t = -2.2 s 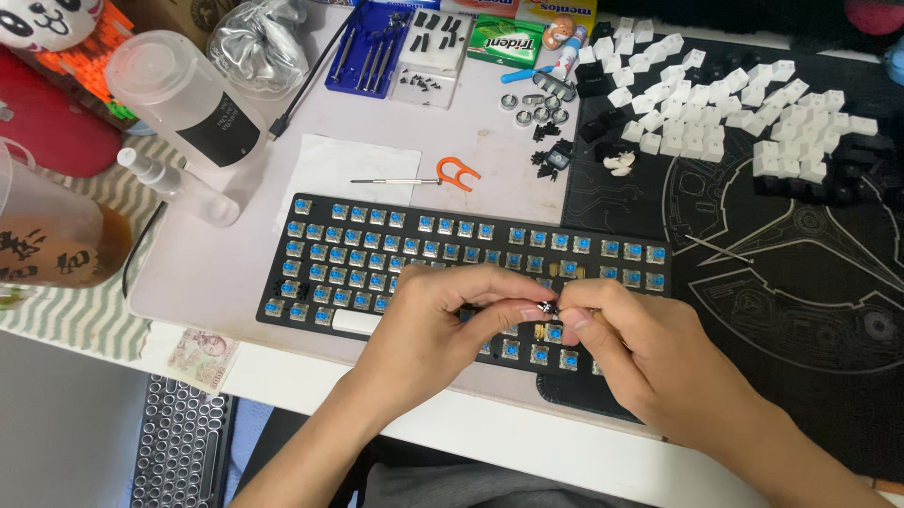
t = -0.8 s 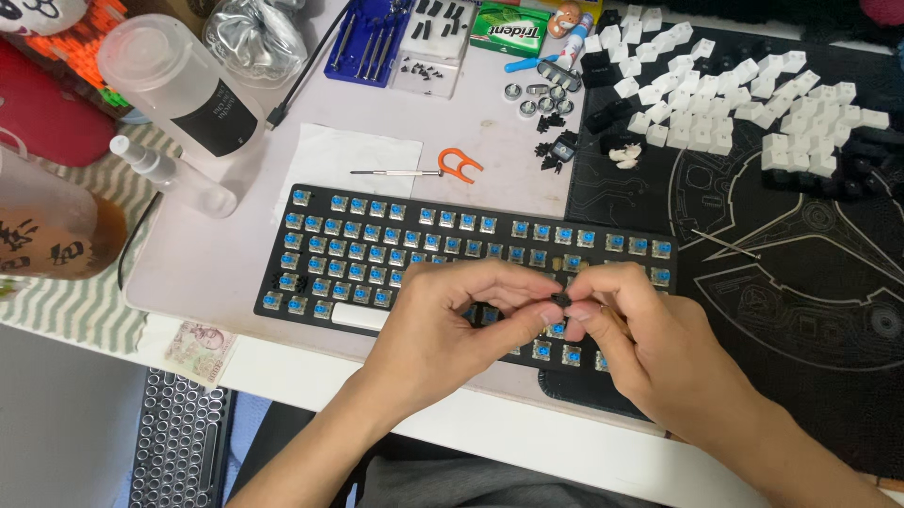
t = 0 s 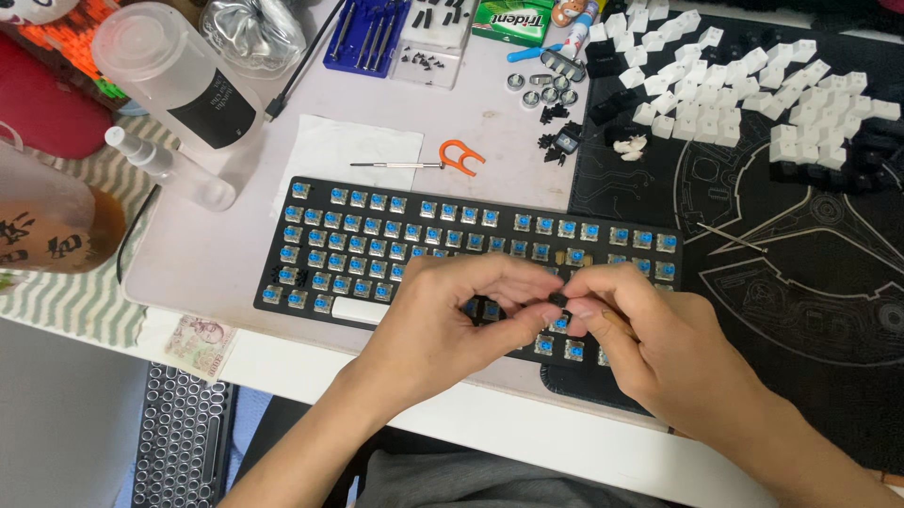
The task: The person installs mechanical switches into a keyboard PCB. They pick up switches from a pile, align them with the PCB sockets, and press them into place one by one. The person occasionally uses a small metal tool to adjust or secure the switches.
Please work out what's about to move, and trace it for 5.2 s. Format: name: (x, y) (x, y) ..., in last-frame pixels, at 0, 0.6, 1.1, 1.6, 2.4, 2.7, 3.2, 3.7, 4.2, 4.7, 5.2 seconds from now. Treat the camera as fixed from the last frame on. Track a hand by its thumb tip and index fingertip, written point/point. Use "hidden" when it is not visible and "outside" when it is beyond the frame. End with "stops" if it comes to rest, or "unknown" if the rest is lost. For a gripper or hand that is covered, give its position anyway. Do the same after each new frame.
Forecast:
left hand: (555, 318)/(559, 287) (553, 314)/(558, 286) (552, 322)/(551, 288) (544, 305)/(549, 299) (553, 305)/(560, 285) (553, 307)/(554, 279) (546, 305)/(557, 282) (532, 302)/(541, 283) (542, 311)/(549, 279) (547, 312)/(559, 293) (544, 317)/(560, 297)
right hand: (586, 313)/(577, 296) (576, 318)/(570, 289) (581, 318)/(569, 290) (587, 313)/(578, 286) (581, 316)/(575, 288) (574, 319)/(575, 289) (586, 310)/(569, 286) (587, 309)/(563, 286) (590, 310)/(569, 294) (580, 315)/(567, 301) (576, 318)/(568, 313)

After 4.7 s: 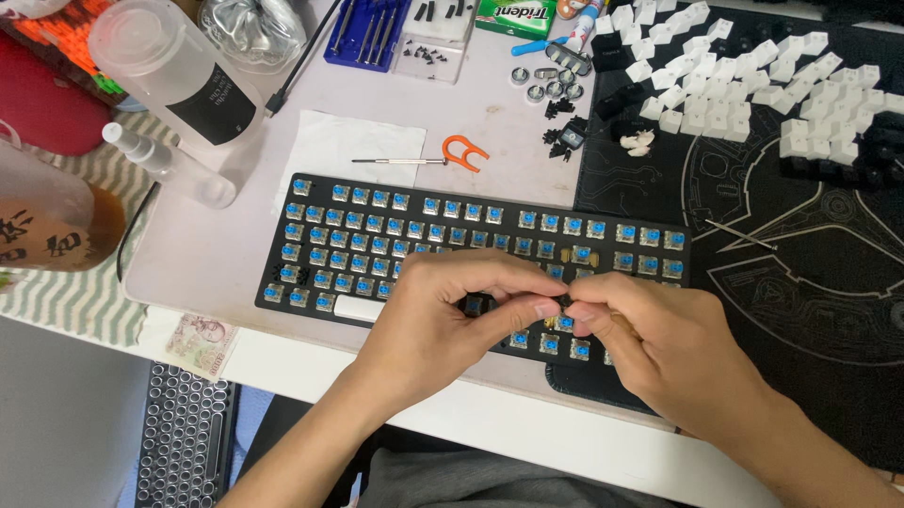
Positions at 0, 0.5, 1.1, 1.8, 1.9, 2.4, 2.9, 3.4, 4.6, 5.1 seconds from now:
small black plastic stabilizer piece: (564, 301) (563, 311) (563, 314) (551, 309) (551, 311) (543, 307) (548, 307) (551, 319) (559, 328) (557, 328)
slim brass-colored metal tweezers: hidden hidden hidden (620, 330) (619, 330) (620, 328) (623, 328) (625, 331) (638, 325) (638, 325)
left hand: (555, 311)/(567, 292) (552, 316)/(568, 296) (556, 321)/(580, 299) (548, 322)/(571, 294) (552, 321)/(576, 293) (536, 298)/(541, 289) (550, 335)/(549, 310) (546, 334)/(552, 314) (551, 333)/(559, 328) (552, 333)/(552, 333)
right hand: (587, 314)/(573, 300) (582, 316)/(574, 311) (584, 317)/(575, 310) (574, 319)/(564, 308) (575, 318)/(560, 307) (570, 322)/(559, 293) (573, 321)/(561, 296) (570, 323)/(564, 306) (594, 315)/(577, 301) (592, 315)/(577, 299)

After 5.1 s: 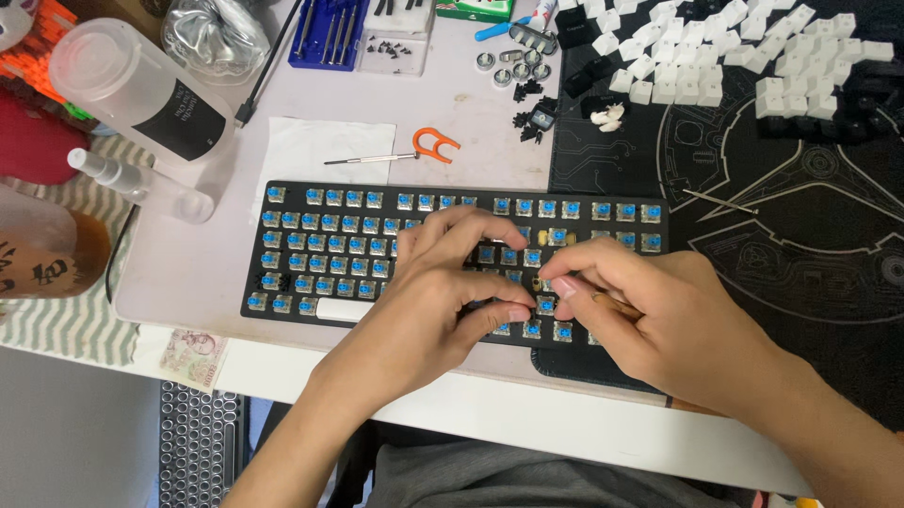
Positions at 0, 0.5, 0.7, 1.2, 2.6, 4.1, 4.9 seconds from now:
slim brass-colored metal tweezers: (612, 302) (620, 290) (617, 287) (599, 297) (574, 319) (600, 325) (591, 326)
left hand: (527, 317)/(528, 317) (529, 312)/(532, 318) (528, 317)/(532, 323) (533, 315)/(531, 318) (528, 307)/(526, 312) (517, 317)/(526, 302) (522, 357)/(533, 292)
right hand: (565, 296)/(551, 281) (571, 329)/(552, 298) (572, 328)/(551, 293) (571, 327)/(543, 288) (607, 306)/(584, 329) (617, 320)/(599, 317) (596, 316)/(576, 315)

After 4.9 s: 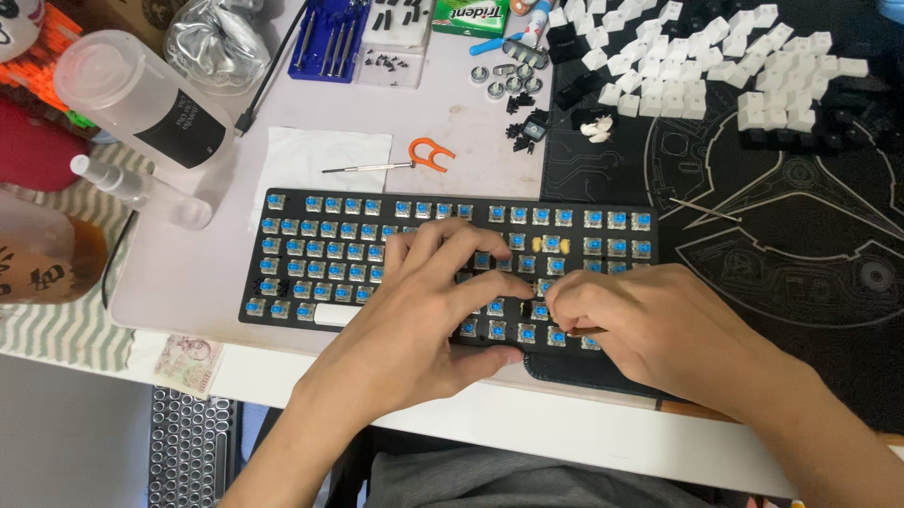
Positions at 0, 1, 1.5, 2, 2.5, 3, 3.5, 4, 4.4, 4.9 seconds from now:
thin silver precision screwdriver: (705, 209) (705, 209) (717, 210) (749, 110) (484, 332) (496, 307) (501, 303) (506, 299) (511, 296) (515, 307)
left hand: (516, 360)/(526, 296) (521, 368)/(527, 294) (694, 214)/(695, 213) (735, 131)/(767, 94) (479, 350)/(465, 337) (505, 319)/(508, 308) (512, 317)/(521, 303) (514, 313)/(526, 302) (519, 308)/(523, 288) (517, 310)/(529, 313)

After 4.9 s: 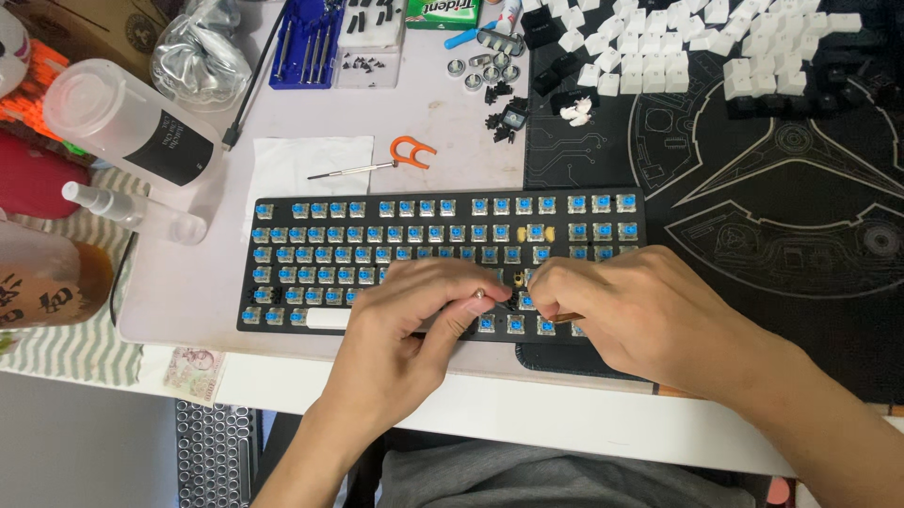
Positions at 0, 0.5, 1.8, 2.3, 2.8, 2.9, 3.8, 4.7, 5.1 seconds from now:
thin silver precision screwdriver: (490, 298) (508, 304) (513, 286) (518, 275) (511, 276) (513, 278) (522, 278) (520, 269) (517, 270)
slim brass-colored metal tweezers: (565, 317) (567, 319) (567, 322) (562, 322) (560, 321) (562, 321) (567, 314) (594, 270) (600, 278)
left hand: (487, 300)/(503, 302) (500, 306)/(516, 311) (507, 299)/(508, 301) (513, 289)/(498, 297) (512, 291)/(504, 293) (510, 291)/(500, 299) (518, 293)/(503, 295) (506, 285)/(504, 292) (510, 287)/(500, 295)
right hand: (574, 301)/(555, 310) (594, 300)/(558, 311) (606, 291)/(576, 317) (595, 290)/(566, 313) (592, 294)/(564, 316) (591, 302)/(567, 319) (579, 308)/(564, 318) (513, 288)/(510, 256) (563, 289)/(552, 283)

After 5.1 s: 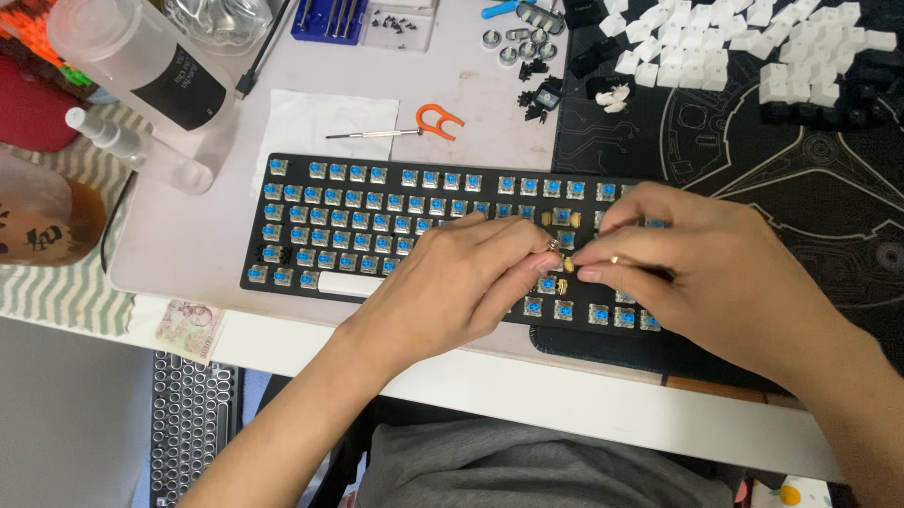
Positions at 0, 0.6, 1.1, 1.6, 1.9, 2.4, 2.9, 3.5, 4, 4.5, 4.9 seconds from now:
slim brass-colored metal tweezers: (629, 264) (613, 256) (599, 250) (586, 264) hidden hidden hidden hidden hidden hidden hidden
right hand: (590, 272)/(578, 265) (654, 229)/(603, 268) (590, 261)/(577, 283) (596, 268)/(568, 284) (624, 263)/(587, 294) (639, 268)/(597, 303) (614, 307)/(602, 315) (639, 274)/(585, 302) (609, 259)/(573, 285) (619, 318)/(593, 321) (617, 277)/(601, 293)

